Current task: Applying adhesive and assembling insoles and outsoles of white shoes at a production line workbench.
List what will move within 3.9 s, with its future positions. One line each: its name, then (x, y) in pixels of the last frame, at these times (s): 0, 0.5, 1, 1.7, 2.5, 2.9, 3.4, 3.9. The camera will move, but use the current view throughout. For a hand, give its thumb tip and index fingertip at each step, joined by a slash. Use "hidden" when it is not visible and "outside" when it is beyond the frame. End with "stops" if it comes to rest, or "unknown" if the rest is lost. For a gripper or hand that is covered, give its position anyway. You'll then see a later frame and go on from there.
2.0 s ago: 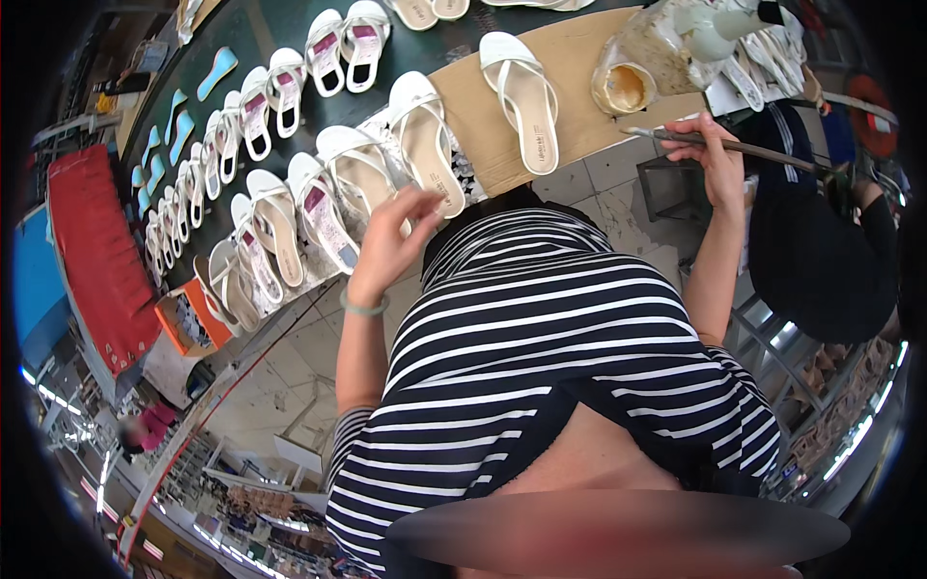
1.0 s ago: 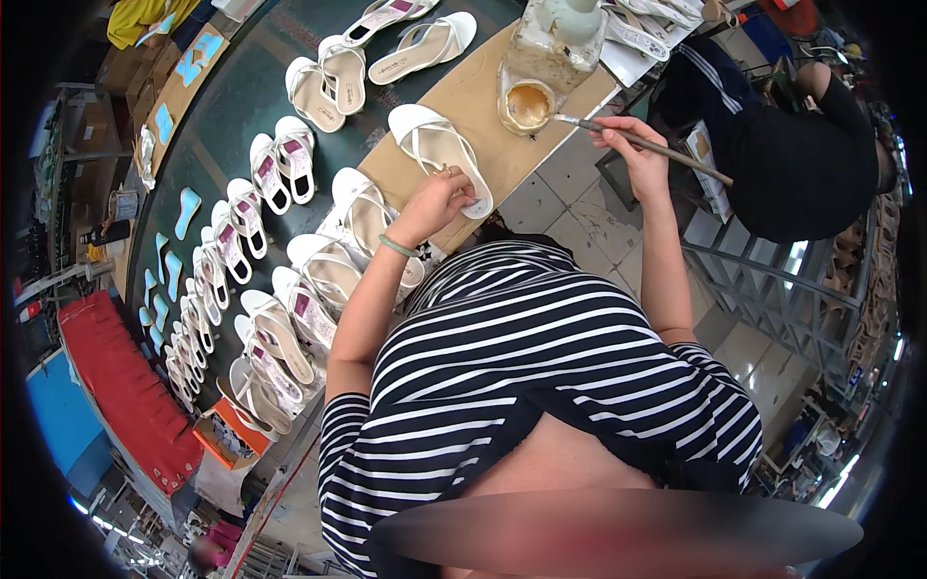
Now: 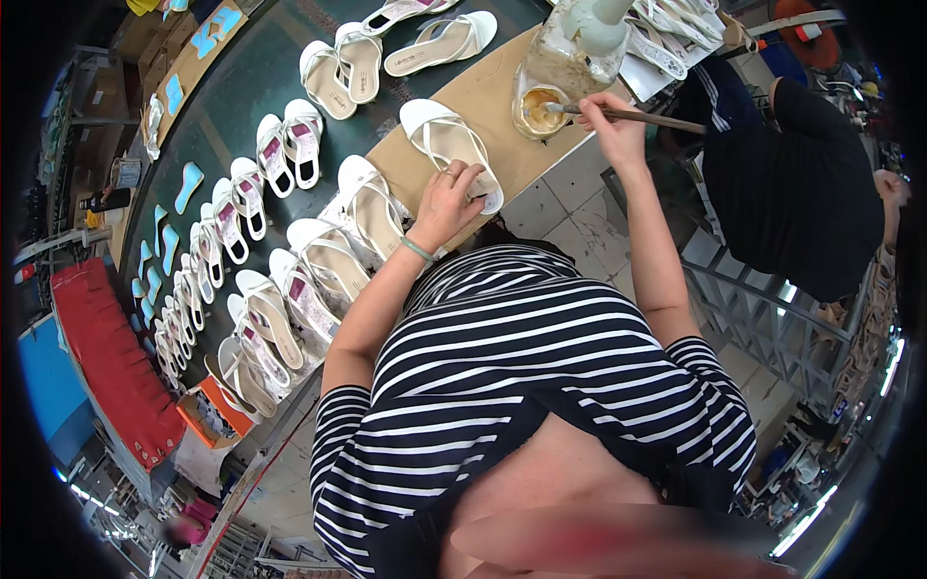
long-handled glue brush: (626, 116) (609, 115) (618, 134) (644, 131) (561, 169) (555, 157) (542, 109) (531, 95)
white cross-strap sandal: (450, 155) (451, 157) (447, 154) (393, 104) (391, 91) (389, 90) (399, 95) (404, 99)
left hand: (481, 201)/(482, 172) (483, 195)/(441, 157) (457, 179)/(449, 153) (406, 129)/(379, 104) (412, 114)/(357, 100) (402, 108)/(359, 92) stops
right hand: (583, 103)/(581, 107) (573, 104)/(572, 111) (577, 114)/(576, 118) (662, 123)/(634, 117) (497, 163)/(490, 152) (492, 153)/(488, 143) (485, 125)/(480, 120) (478, 130)/(479, 125)

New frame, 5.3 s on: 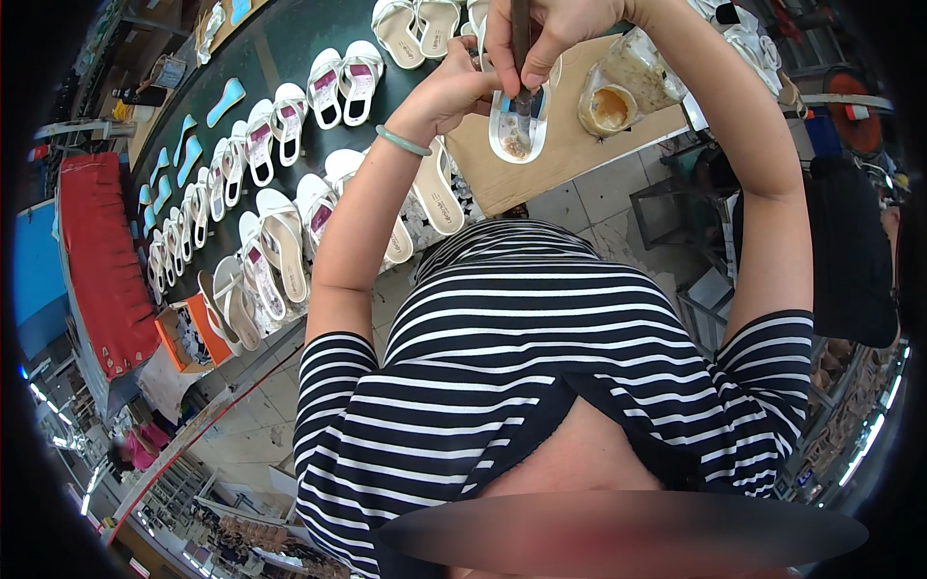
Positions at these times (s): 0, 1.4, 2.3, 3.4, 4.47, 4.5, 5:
long-handled glue brush: (520, 51) (523, 47) (643, 166) (610, 172) (603, 181) stops
white cross-strap sandal: (514, 90) (511, 119) (424, 47) (412, 56) (386, 54) stops
left hand: (516, 83)/(481, 45) (518, 91)/(512, 75) (457, 54)/(430, 42) (445, 64)/(410, 46) (432, 59)/(378, 39) stops
right hand: (541, 89)/(518, 89) (538, 95)/(521, 111) (576, 122)/(586, 109) (559, 120)/(572, 103) (552, 126)/(566, 107) (552, 126)/(566, 108) (544, 126)/(564, 105)

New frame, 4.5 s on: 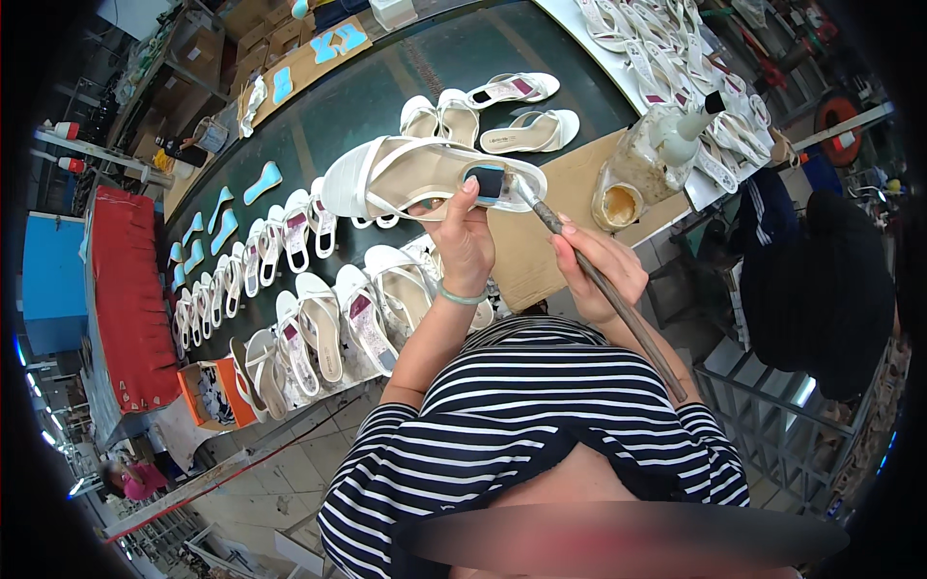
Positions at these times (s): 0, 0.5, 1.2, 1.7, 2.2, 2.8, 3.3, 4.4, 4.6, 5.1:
long-handled glue brush: (600, 279) (598, 282) (629, 268) (637, 235) (639, 233) (649, 174) (630, 153) (611, 139) (602, 146) (683, 159)
white cross-strap sandal: (432, 177) (429, 178) (418, 175) (428, 163) (446, 156) (453, 164) (498, 175) (521, 190) (521, 192) (514, 214)
left hand: (469, 185)/(424, 163) (470, 188)/(421, 168) (455, 176)/(411, 157) (463, 172)/(430, 158) (480, 172)/(452, 144) (467, 170)/(463, 152) (487, 172)/(507, 177) (511, 187)/(524, 193) (513, 189)/(523, 193) (520, 233)/(520, 211)
right hand: (560, 240)/(569, 226) (554, 240)/(568, 225) (580, 236)/(590, 224) (578, 228)/(578, 215) (574, 230)/(567, 219) (634, 165)/(622, 159) (608, 155)/(598, 154) (594, 148)/(598, 152) (592, 121)/(598, 129) (652, 164)/(653, 169)

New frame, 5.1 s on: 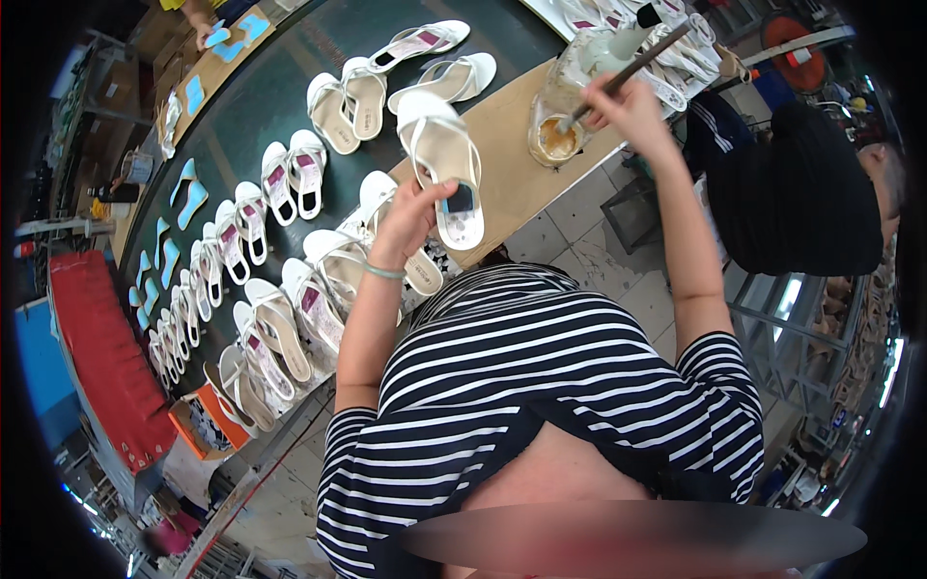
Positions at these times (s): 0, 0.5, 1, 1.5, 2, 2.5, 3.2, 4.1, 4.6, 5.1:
long-handled glue brush: (620, 78) (609, 125) (648, 150) (586, 240) (562, 242) (544, 240) (551, 245) (566, 242) (554, 218) (556, 212)
white cross-strap sandal: (442, 166) (453, 185) (454, 183) (462, 169) stops
left hand: (450, 185)/(449, 162) (476, 203)/(470, 192) (476, 211)/(475, 208) (486, 180)/(489, 176) (487, 180)/(490, 174) (478, 164)/(490, 171) (498, 168)/(501, 154) stops
right hand: (584, 87)/(586, 93) (577, 129)/(578, 131) (622, 137)/(616, 142) (565, 217)/(563, 211) (535, 210)/(535, 204) (520, 213)/(524, 205) (521, 219)/(519, 211) (536, 222)/(532, 214) (522, 205)/(519, 198) (518, 194)/(516, 185)

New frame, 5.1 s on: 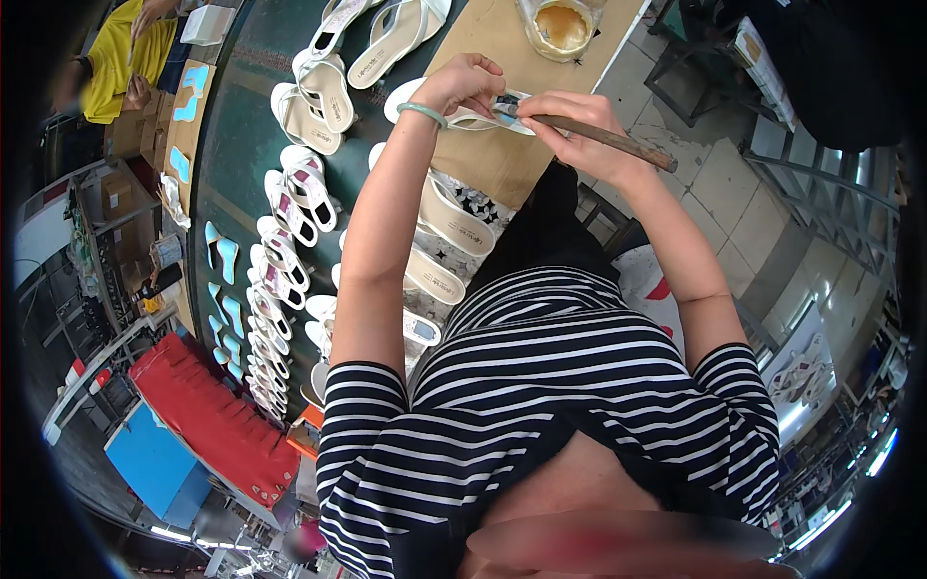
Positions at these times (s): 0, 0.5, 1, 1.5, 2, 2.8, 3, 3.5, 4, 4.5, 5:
long-handled glue brush: (591, 132) (620, 130) (714, 66) outside (477, 95) outside outside outside outside (362, 90) (402, 212)
white cross-strap sandal: (463, 107) (468, 105) (465, 109) (465, 109) (458, 112) outside outside outside outside stops
white cross-strap sandal: (442, 210) (442, 210) (442, 210) (442, 210) (424, 201) (322, 56) outside outside stops
left hand: (503, 87)/(499, 75) (506, 85)/(501, 73) (346, 103)/(372, 92) (384, 272)/(404, 253) (418, 205)/(427, 202) (308, 64)/(323, 49) outside outside (303, 192)/(311, 176) (345, 366)/(353, 348) (397, 375)/(407, 367)
right hand: (534, 124)/(527, 115) (561, 119)/(561, 112) (754, 81)/(736, 70) outside (475, 120)/(482, 102) outside outside outside outside (381, 104)/(391, 109) (419, 227)/(426, 214)

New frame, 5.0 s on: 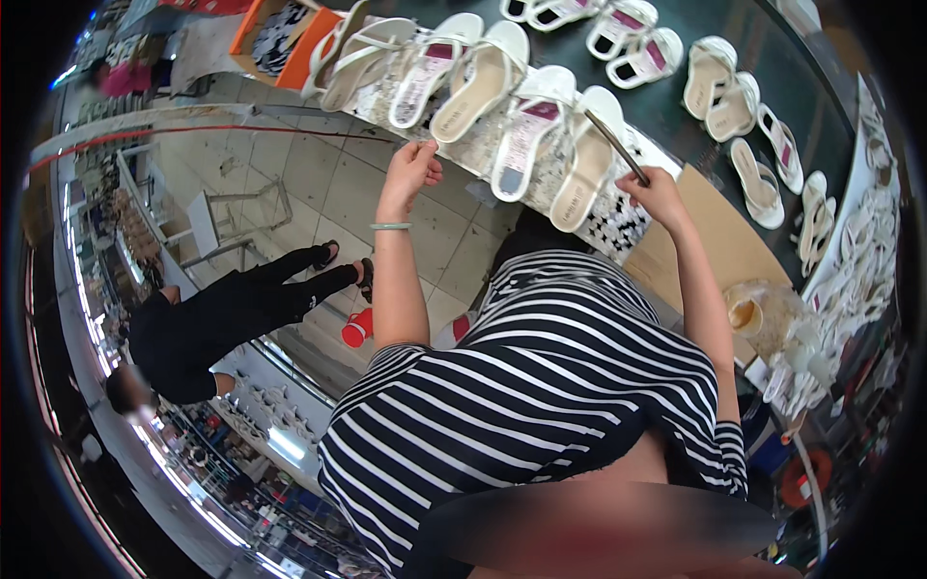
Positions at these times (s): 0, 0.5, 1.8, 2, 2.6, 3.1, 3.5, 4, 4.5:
long-handled glue brush: (634, 168) (646, 166) (694, 174) (712, 231) (690, 260) (693, 303) (759, 371) (751, 433) (736, 450)
white cross-strap sandal: (336, 46) (337, 46) (656, 137) (688, 193) (685, 220) (651, 188) (660, 215) stops
white cross-strap sandal: (368, 61) (368, 61) (671, 170) (701, 220) (692, 219) (700, 245) stops
left hand: (435, 141)/(438, 148) (365, 75)/(330, 55) (662, 125)/(681, 148) (694, 184)/(701, 208) (693, 216)/(692, 238) (637, 174)/(628, 179) (643, 192)/(626, 189) (796, 237)/(794, 225) (793, 247)/(795, 242)
right hand: (621, 184)/(628, 189) (634, 179)/(638, 185) (673, 202)/(677, 182) (688, 240)/(683, 234) (667, 255)/(672, 249) (692, 275)/(689, 273) (773, 366)/(768, 345) (764, 443)/(761, 412) (747, 439)/(743, 418)

